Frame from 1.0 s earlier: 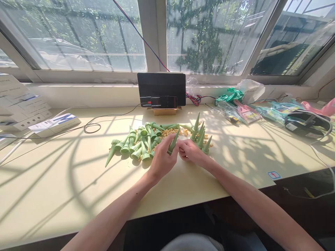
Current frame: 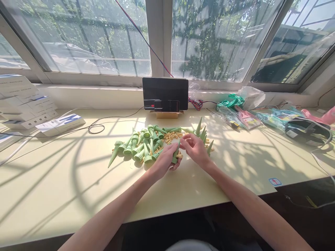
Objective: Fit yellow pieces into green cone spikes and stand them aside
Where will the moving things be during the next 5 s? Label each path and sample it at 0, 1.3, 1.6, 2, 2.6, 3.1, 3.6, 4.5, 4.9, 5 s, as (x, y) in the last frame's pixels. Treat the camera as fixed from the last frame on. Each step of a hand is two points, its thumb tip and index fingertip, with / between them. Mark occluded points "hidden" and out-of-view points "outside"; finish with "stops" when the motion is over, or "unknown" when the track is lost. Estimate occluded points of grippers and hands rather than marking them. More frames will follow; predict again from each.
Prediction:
green cone spike: (176, 152) (182, 148) (180, 160) (181, 157) (215, 122) (207, 132) (204, 138) stops
left hand: (181, 142)/(180, 153) (184, 147)/(182, 158) (183, 149)/(185, 159) (177, 149)/(181, 151) (194, 165)/(184, 173) (194, 165)/(184, 173) (195, 166)/(185, 174) (197, 170)/(185, 178) stops
right hand: (179, 139)/(183, 142) (182, 138)/(185, 145) (180, 143)/(186, 152) (180, 148)/(187, 157) (224, 110)/(223, 116) (210, 120)/(214, 127) (207, 128)/(214, 135) (173, 134)/(172, 138) (166, 153)/(163, 153) (166, 154)/(162, 154)

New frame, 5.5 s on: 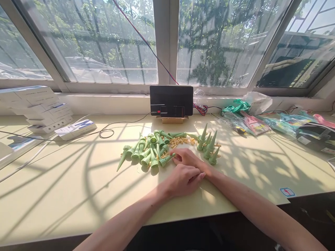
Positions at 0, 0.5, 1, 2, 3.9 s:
green cone spike: (166, 160) (168, 158) (183, 139) (183, 145) (183, 142)
left hand: (202, 174)/(192, 185) (202, 174)/(192, 184) (199, 166)/(189, 177) (178, 146)/(173, 159) (181, 148)/(185, 151)
right hand: (176, 159)/(171, 158) (176, 158)/(173, 157) (177, 145)/(180, 146) (178, 146)/(172, 144) (179, 150)/(177, 152)

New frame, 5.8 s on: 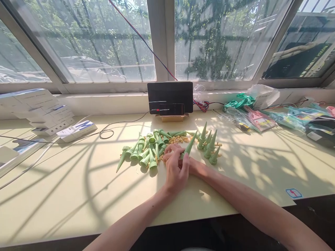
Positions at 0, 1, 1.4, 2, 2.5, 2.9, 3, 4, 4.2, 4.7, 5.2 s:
green cone spike: (190, 145) (178, 139) (172, 138) (169, 138) (168, 140) (170, 141) (171, 141) stops
left hand: (187, 154)/(189, 154) (177, 146)/(179, 148) (173, 144)/(176, 146) (172, 143)/(172, 148) (171, 144)/(171, 148) (170, 145)/(173, 150) (170, 146)/(174, 151) (174, 144)/(176, 148) (173, 146)/(176, 150) (181, 146)/(180, 147) (171, 146)/(175, 149)
right hand: (168, 153)/(166, 156) (178, 147)/(174, 150) (177, 144)/(174, 145) (179, 142)/(179, 144) (178, 142)/(181, 142) stops

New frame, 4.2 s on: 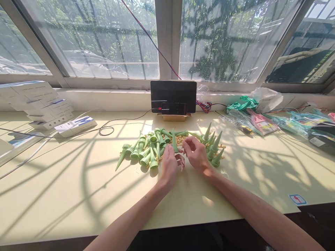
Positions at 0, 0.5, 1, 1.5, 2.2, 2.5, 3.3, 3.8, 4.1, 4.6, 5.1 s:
left hand: (174, 145)/(178, 149) (183, 146)/(181, 147) (172, 146)/(177, 149) (175, 145)/(178, 151) (177, 145)/(177, 149) stops
right hand: (182, 141)/(183, 145) (182, 142)/(183, 146) (182, 141)/(184, 145) (182, 143)/(183, 146) (180, 144)/(182, 147) (180, 145)/(182, 146) (181, 146)/(180, 144) (178, 147)/(179, 146) stops

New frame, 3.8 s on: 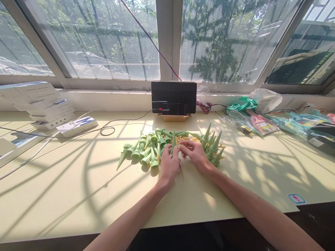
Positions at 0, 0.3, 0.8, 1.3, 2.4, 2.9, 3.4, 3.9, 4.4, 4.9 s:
left hand: (177, 146)/(177, 147) (176, 146)/(178, 149) (176, 146)/(179, 151) (177, 146)/(180, 150) (184, 153)/(181, 143) stops
right hand: (178, 147)/(179, 146) (178, 146)/(178, 148) (177, 147)/(181, 151) (176, 147)/(182, 151) (177, 146)/(182, 154) stops

